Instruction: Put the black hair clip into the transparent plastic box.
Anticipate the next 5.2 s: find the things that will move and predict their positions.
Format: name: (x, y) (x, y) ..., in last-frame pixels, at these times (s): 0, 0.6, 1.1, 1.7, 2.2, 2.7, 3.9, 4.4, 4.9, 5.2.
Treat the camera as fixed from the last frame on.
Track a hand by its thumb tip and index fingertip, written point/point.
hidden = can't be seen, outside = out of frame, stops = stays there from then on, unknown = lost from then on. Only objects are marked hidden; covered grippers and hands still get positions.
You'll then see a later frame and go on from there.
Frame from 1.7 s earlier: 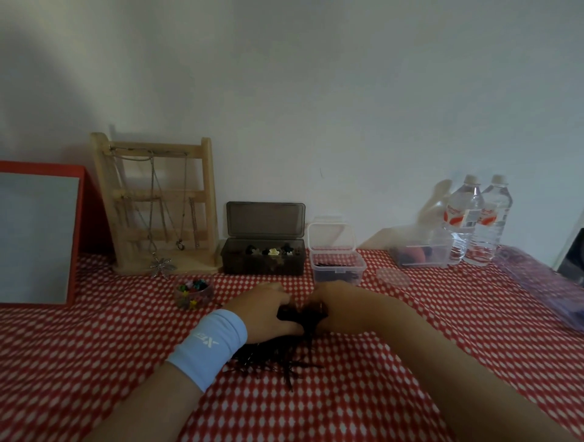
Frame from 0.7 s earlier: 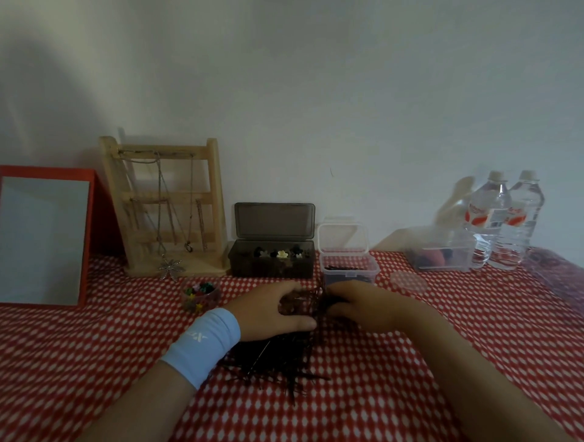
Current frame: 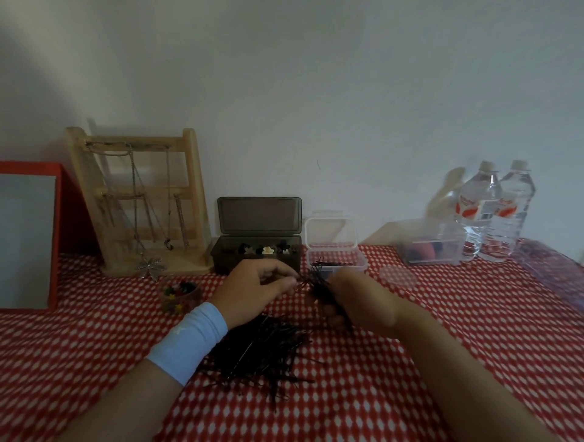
bunch of black hair pins: (324, 292) (322, 279) (319, 294) (319, 293) (327, 281) (329, 279) (317, 295) (321, 312) (324, 296) (350, 257)
left hand: (295, 279)/(301, 278) (303, 289)/(311, 295) (297, 277)/(302, 273) (300, 272)/(303, 259) (278, 255)/(280, 255) (296, 271)/(302, 275) (299, 270)/(307, 260) (314, 277)/(322, 266) (315, 262)/(327, 254) (336, 309)/(338, 309)
right hand: (319, 274)/(307, 287) (309, 273)/(298, 287) (303, 287)/(307, 308) (303, 290)/(304, 305) (315, 273)/(308, 281) (315, 265)/(306, 287) (299, 292)/(303, 304) (297, 297)/(290, 306) (308, 285)/(306, 290) (340, 247)/(339, 244)

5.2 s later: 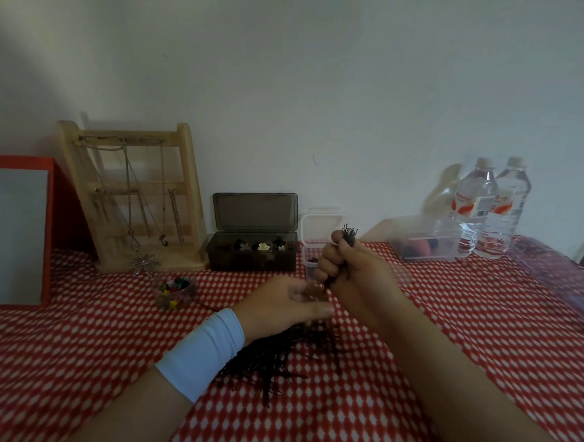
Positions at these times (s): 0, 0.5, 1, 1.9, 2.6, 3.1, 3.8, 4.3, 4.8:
bunch of black hair pins: (344, 253) (344, 251) (327, 264) (326, 241) (322, 257) hidden hidden hidden hidden
pile of black hair pins: (262, 353) (262, 353) (262, 353) (262, 353) (262, 353) (262, 353) (249, 330) (264, 342) (282, 327)
left hand: (330, 305)/(332, 305) (304, 268)/(319, 280) (294, 254)/(308, 271) (302, 229)/(312, 223) (311, 249)/(316, 248) (270, 295)/(272, 284) (233, 343)/(247, 318) (201, 373)/(196, 350) (248, 326)/(252, 298)
right hand: (335, 243)/(333, 240) (334, 242)/(332, 238) (319, 256)/(311, 268) (321, 247)/(317, 245) (329, 249)/(319, 254) (296, 305)/(287, 304) (256, 343)/(248, 320) (262, 384)/(242, 351) (284, 335)/(283, 331)

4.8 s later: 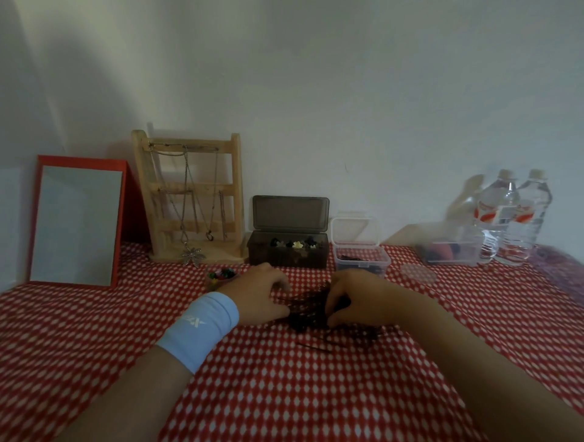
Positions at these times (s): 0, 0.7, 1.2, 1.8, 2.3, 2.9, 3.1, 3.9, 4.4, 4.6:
pile of black hair pins: (319, 314) (308, 316) (332, 313) (332, 313) (332, 313) (345, 299) (346, 290) stops
bunch of black hair pins: hidden hidden hidden hidden hidden hidden (335, 286) (344, 272) (349, 260) (355, 254)
small black hair clip: hidden hidden (303, 269) (309, 247) hidden hidden hidden hidden hidden hidden
left hand: (291, 310)/(293, 287) (285, 308)/(293, 293) (299, 271)/(301, 266) (302, 254)/(304, 246) (322, 280)/(323, 277) (336, 295)/(336, 289) (338, 287)/(334, 286) (328, 276)/(329, 257) (320, 277)/(323, 277) (328, 264)/(324, 278)
right hand: (324, 319)/(322, 316) (302, 327)/(291, 314) (307, 268)/(299, 271) (312, 238)/(310, 247) (326, 265)/(320, 263) (345, 295)/(339, 293) (345, 287)/(337, 287) (338, 275)/(340, 285) (347, 258)/(332, 265) (345, 253)/(339, 259)

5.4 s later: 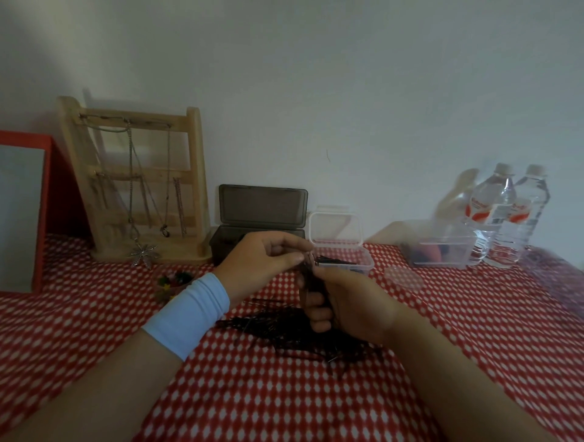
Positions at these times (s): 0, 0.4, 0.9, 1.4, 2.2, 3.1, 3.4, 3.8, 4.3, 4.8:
bunch of black hair pins: (315, 281) (323, 285) (322, 287) (335, 271) (360, 246) (349, 247) (342, 256) (347, 243) (336, 259) (342, 261)
left hand: (301, 254)/(312, 247) (307, 251)/(324, 242) (315, 265)/(335, 253) (315, 249)/(325, 233) (333, 274)/(336, 278) (322, 260)/(343, 263) (315, 220)/(327, 212) (333, 201)/(350, 197) (317, 228)/(327, 224) (341, 259)/(342, 254)
right hand: (306, 274)/(303, 285) (311, 266)/(308, 283) (313, 295)/(311, 289) (320, 269)/(323, 261) (346, 245)/(353, 235) (339, 247)/(334, 235) (327, 254)/(320, 242) (335, 244)/(330, 244) (338, 252)/(324, 235) (350, 248)/(334, 249)

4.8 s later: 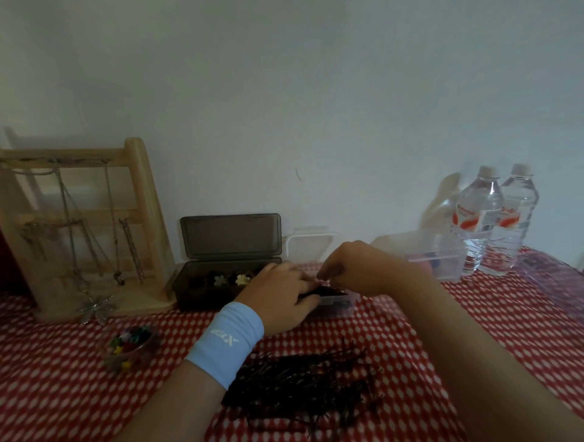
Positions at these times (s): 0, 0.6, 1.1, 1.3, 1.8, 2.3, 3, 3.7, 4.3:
pile of black hair pins: (297, 385) (291, 387) (302, 391) (317, 389) (325, 393) (312, 396) (264, 395) (270, 407) (270, 407)
bunch of black hair pins: hidden hidden hidden hidden hidden hidden (271, 366) (277, 337) (291, 325)
left hand: (322, 292)/(324, 283) (261, 355)/(259, 325) (292, 390)/(278, 343) (334, 437)/(301, 338) (320, 401)/(311, 373) (309, 404)/(301, 320) (266, 381)/(270, 370) (260, 336)/(264, 327) (252, 330)/(262, 332)
right hand: (331, 276)/(314, 278) (328, 426)/(282, 348) (302, 357)/(293, 331) (370, 390)/(329, 344) (352, 381)/(331, 362) (345, 415)/(309, 309) (278, 386)/(264, 359) (278, 339)/(263, 332) (272, 317)/(268, 331)

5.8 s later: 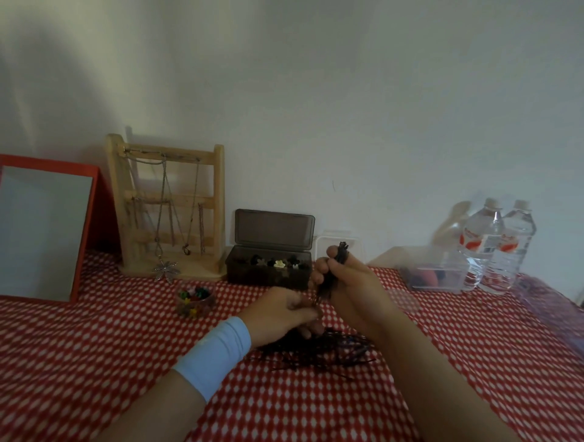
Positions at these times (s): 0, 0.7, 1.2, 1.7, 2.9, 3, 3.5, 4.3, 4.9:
pile of black hair pins: (310, 349) (310, 349) (310, 349) (310, 349) (310, 349) (310, 349) (310, 349) (342, 346) (337, 342)
bunch of black hair pins: (333, 269) (329, 260) (341, 241) (338, 278) (348, 278) (349, 278) (340, 278) (345, 280) (345, 280)
left hand: (319, 311)/(321, 322) (297, 266)/(327, 284) (331, 231)/(337, 221) (325, 254)/(331, 248) (345, 293)/(340, 270) (347, 291)/(342, 272) (324, 268)/(332, 253) (359, 372)/(351, 312) (344, 357)/(352, 311)
right hand: (325, 264)/(327, 256) (322, 253)/(313, 247) (341, 246)/(333, 249) (337, 272)/(327, 257) (359, 264)/(353, 265) (367, 261)/(358, 262) (358, 268)/(344, 271) (363, 337)/(337, 327) (355, 349)/(345, 336)

